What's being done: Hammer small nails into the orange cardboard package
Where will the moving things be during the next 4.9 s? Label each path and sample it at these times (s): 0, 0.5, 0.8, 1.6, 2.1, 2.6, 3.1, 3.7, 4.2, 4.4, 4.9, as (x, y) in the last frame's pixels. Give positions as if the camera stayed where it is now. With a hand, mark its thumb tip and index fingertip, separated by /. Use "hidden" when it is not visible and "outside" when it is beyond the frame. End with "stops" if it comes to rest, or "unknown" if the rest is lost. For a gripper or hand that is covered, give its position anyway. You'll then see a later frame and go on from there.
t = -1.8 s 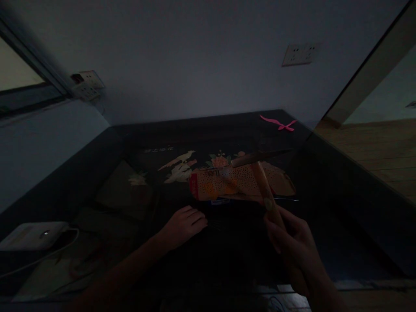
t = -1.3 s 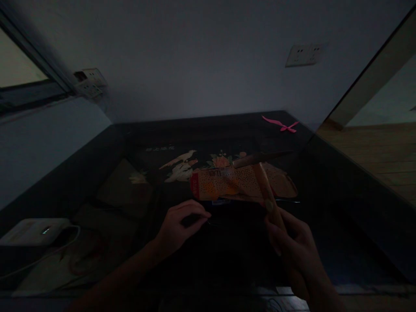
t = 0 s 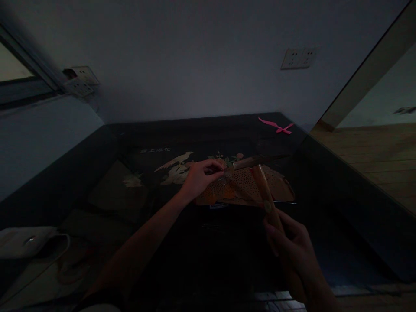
wooden-handled hammer: (265, 194) (271, 185) (262, 174) (253, 181) (251, 184) (251, 180) (254, 179) (255, 179) (252, 181) (251, 182) (254, 179)
right hand: (264, 223)/(261, 209) (272, 219)/(267, 202) (276, 214)/(266, 198) (271, 216)/(267, 216) (270, 216)/(261, 211) (273, 215)/(263, 211) (273, 215)/(265, 210) (274, 215)/(265, 210) (270, 217)/(264, 214) (272, 217)/(263, 211) (274, 218)/(268, 218)

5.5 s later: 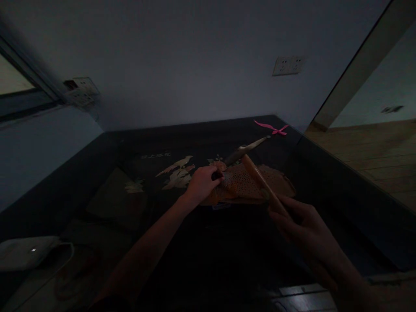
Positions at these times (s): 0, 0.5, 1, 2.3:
wooden-handled hammer: (262, 184) (270, 192) stops
left hand: (222, 179)/(222, 178) (218, 177)/(220, 169) (213, 234)/(216, 231) (215, 227)/(217, 222)
right hand: (268, 213)/(261, 197) (270, 218)/(264, 202) stops

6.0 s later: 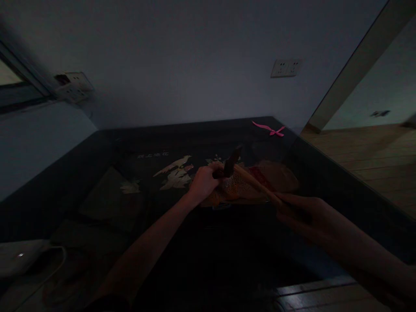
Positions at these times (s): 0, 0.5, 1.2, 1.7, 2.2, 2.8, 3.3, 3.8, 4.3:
wooden-handled hammer: (255, 184) (259, 181) (252, 185) (265, 184) (281, 193) (291, 191) (288, 190) (287, 188) (289, 185)
left hand: (226, 179)/(228, 174) (226, 179)/(228, 175) (227, 178)/(227, 173) (225, 180)/(225, 164) (210, 209)/(217, 207) (214, 231)/(215, 229) (217, 231)/(217, 231) (227, 183)/(228, 179) (230, 173)/(231, 173)
right hand: (279, 218)/(276, 213) (280, 218)/(274, 214) (275, 217)/(265, 211) (278, 216)/(268, 201) (284, 223)/(273, 209) (294, 228)/(277, 209) (292, 226)/(274, 209) (289, 221)/(274, 206) (287, 213)/(280, 204)

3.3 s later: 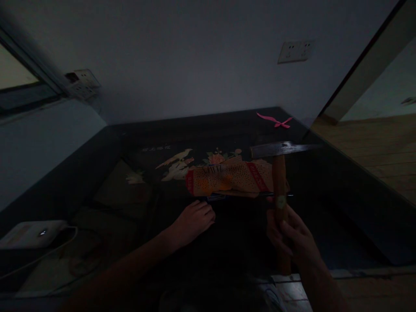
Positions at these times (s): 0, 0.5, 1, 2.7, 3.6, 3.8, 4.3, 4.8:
wooden-handled hammer: (280, 184) (280, 182) (283, 178) (256, 166) (248, 177) (253, 171) (267, 182) (277, 189)
left hand: (211, 222)/(212, 221) (216, 175)/(218, 171) (224, 166)/(224, 166) (223, 168)/(223, 167) (224, 169)/(223, 166) (224, 169)/(223, 167) (224, 170)/(224, 166) (214, 219)/(220, 217)
right hand: (280, 219)/(266, 202) (278, 214)/(266, 199) (278, 206)/(273, 197) (270, 206)/(261, 185) (265, 211)/(255, 192) (268, 211)/(258, 189) (272, 216)/(268, 196) (275, 218)/(270, 203)

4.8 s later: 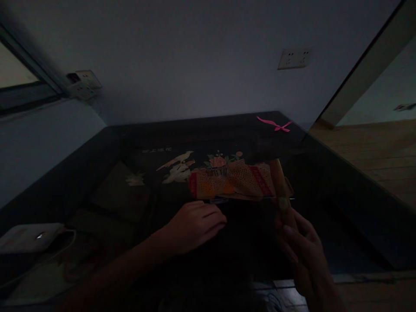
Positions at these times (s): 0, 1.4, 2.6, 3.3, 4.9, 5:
wooden-handled hammer: (282, 192) (282, 193) (261, 174) (258, 177) (256, 180) (259, 177)
left hand: (220, 222)/(224, 220) (231, 166)/(230, 165) (229, 172)/(230, 169) stops
right hand: (281, 222)/(275, 206) (279, 220)/(273, 205) (278, 212)/(268, 187) (274, 213)/(264, 191) (272, 213)/(262, 192) (275, 212)/(266, 189)

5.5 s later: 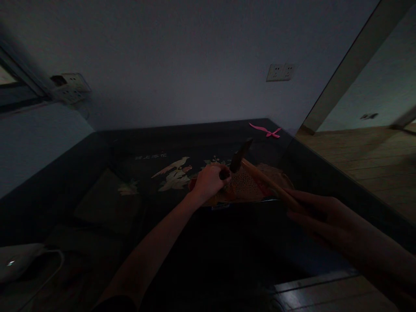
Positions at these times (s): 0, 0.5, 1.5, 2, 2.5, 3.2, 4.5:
wooden-handled hammer: (265, 180) (262, 180) (263, 184) (257, 185) (257, 184) (254, 183) (265, 185)
left hand: (229, 178)/(230, 175) (225, 179)/(226, 176) (228, 178)/(228, 176) (228, 178)/(227, 175) (229, 179)/(227, 174) (221, 178)/(223, 177) (210, 179)/(211, 176)
right hand: (284, 214)/(270, 196) (281, 215)/(268, 196) (280, 216)/(268, 196) (278, 220)/(263, 200) (279, 220)/(263, 202) (274, 217)/(260, 196) (270, 210)/(266, 193)

